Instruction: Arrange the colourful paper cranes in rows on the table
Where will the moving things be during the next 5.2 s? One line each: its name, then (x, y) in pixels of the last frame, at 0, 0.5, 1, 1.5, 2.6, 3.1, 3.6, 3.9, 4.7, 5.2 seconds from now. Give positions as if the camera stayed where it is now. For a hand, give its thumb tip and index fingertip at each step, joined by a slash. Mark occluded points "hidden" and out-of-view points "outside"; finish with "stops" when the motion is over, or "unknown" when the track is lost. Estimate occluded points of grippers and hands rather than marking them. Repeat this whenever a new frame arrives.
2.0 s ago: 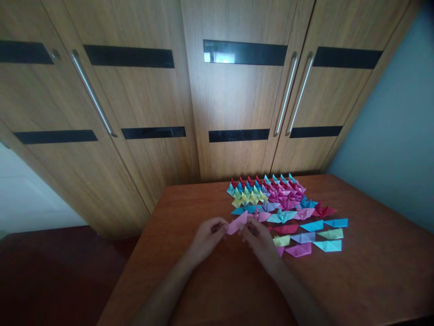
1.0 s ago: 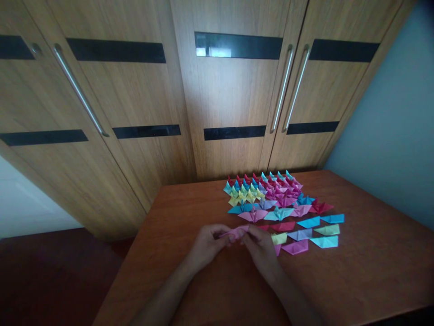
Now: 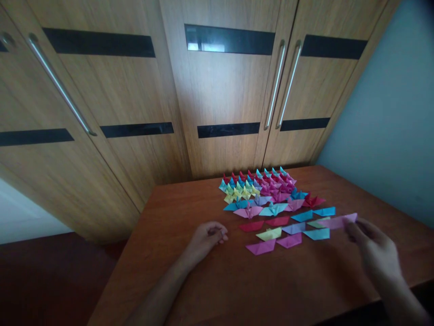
light pink paper boat: (341, 221) (345, 232) (342, 228) hidden (343, 228) stops
left hand: (226, 231)/(227, 234) (226, 232)/(227, 235) (226, 233)/(228, 236) (226, 230)/(227, 234) (213, 232)/(222, 221) (213, 231)/(222, 221) (213, 231)/(222, 220) (213, 232)/(223, 222) (214, 227)/(224, 223) (214, 230)/(223, 225)
right hand: (344, 222)/(343, 220) (347, 230)/(353, 231) (345, 227)/(350, 228) (329, 219)/(329, 217) (210, 222)/(208, 236) (209, 222)/(207, 236) (210, 222)/(207, 236) (210, 223)/(207, 236) stops

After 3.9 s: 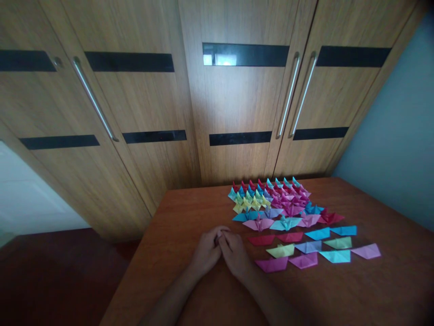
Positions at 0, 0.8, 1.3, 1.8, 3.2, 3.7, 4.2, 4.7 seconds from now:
right hand: (219, 232)/(215, 246) (219, 233)/(214, 246) (218, 234)/(213, 248) (218, 236)/(213, 249) (216, 236)/(213, 250) (216, 235)/(215, 251) (216, 238)/(213, 250) (219, 245)/(214, 253)

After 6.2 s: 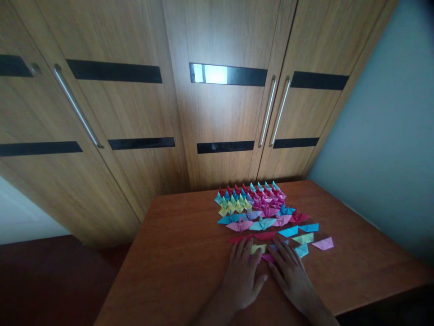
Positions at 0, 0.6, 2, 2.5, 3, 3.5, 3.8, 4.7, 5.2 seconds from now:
light pink paper boat: (324, 244) (324, 244) (324, 244) (326, 245) (257, 260) (209, 223) (217, 226) (217, 230) (217, 232)
bunch of multicoloured paper boats: (263, 249) (246, 258) (184, 229) (181, 225) (179, 226) (177, 227) (178, 227) (172, 229) (172, 229)
bunch of blue and yellow paper boats: (301, 233) (301, 233) (301, 233) (299, 235) (235, 265) (195, 240) (197, 236) stops
lilac and mint paper crane pair: (259, 220) (259, 220) (259, 220) (259, 220) (259, 220) (259, 220) (259, 220) (255, 221) (249, 221)
left hand: (265, 280)/(263, 251) (237, 280)/(243, 258) (198, 241)/(197, 226) (195, 233)/(191, 221) (189, 245)/(190, 230) (189, 256)/(193, 236) (189, 251)/(188, 233) (245, 225)/(236, 208) (248, 227)/(247, 222)
right hand: (272, 265)/(267, 248) (265, 260)/(257, 247) (301, 246)/(298, 232) (295, 254)/(294, 237) (236, 317)/(228, 275) (202, 243)/(193, 242) (214, 250)/(203, 241) (255, 219)/(262, 206) (254, 220)/(250, 219)

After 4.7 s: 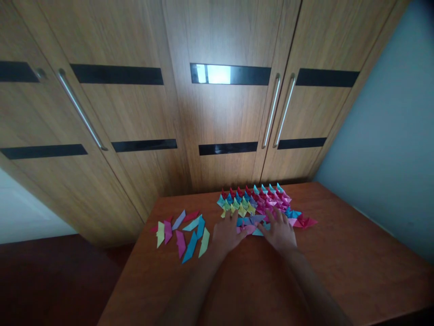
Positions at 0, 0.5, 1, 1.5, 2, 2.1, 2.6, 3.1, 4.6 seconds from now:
blue and pink paper crane pair: (243, 226) (238, 229) (231, 232) (172, 211) (168, 208) stops
lilac and mint paper crane pair: (258, 225) (253, 226) (248, 226) (218, 227) (180, 214) (178, 217) (178, 217) (178, 217) hidden
magenta paper crane: hidden hidden hidden (246, 230) (246, 230) (246, 230) (246, 230) (246, 230) (165, 224)
bunch of pink, blue and red paper cranes: (298, 219) (298, 219) (298, 219) (298, 219) (298, 219) (298, 219) (288, 222) (285, 221) (187, 226)
left hand: (248, 230)/(239, 211) (251, 233)/(250, 226) (239, 238)/(243, 230) (171, 213)/(172, 206) (165, 214)/(170, 205) (163, 214)/(167, 205) (205, 240)/(207, 222) (256, 240)/(254, 224) (172, 229)/(171, 218)
right hand: (259, 223)/(266, 210) (257, 225)/(254, 224) (250, 222)/(249, 223) (219, 219)/(219, 224) (184, 209)/(184, 205) (193, 210)/(191, 204) (283, 221)/(288, 209) (282, 224)/(281, 215) (196, 219)/(191, 213)

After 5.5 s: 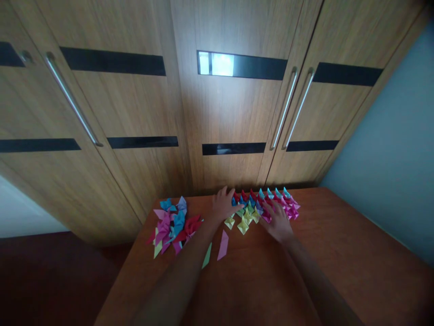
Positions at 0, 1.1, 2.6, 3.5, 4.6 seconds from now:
bunch of yellow, blue and red paper cranes: (245, 209) (207, 235) (202, 242) stops
bunch of pink paper cranes: (283, 209) (283, 209) (273, 207) (211, 222) (211, 216)
left hand: (242, 205)/(234, 190) (206, 223)/(208, 214) (264, 208)/(259, 194) (215, 209)/(216, 207) (261, 206)/(254, 188)
right hand: (261, 217)/(263, 204) (217, 247)/(213, 215) (274, 217)/(276, 204) unknown

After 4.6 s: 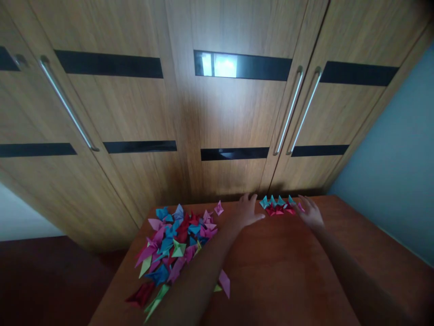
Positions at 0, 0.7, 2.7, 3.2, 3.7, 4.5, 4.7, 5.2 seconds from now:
bunch of teal and red paper cranes: hidden (276, 217) (191, 286) (191, 286) (190, 290) (180, 294) stops
small light pink paper crane: (219, 208) (219, 208) (218, 212) (218, 212) (206, 224) (204, 221) stops
left hand: (264, 218)/(257, 196) (275, 226)/(275, 211) (163, 315)/(166, 288) (164, 317)/(170, 289) (164, 318)/(167, 289) (156, 314)/(157, 288) outside/(166, 315) outside

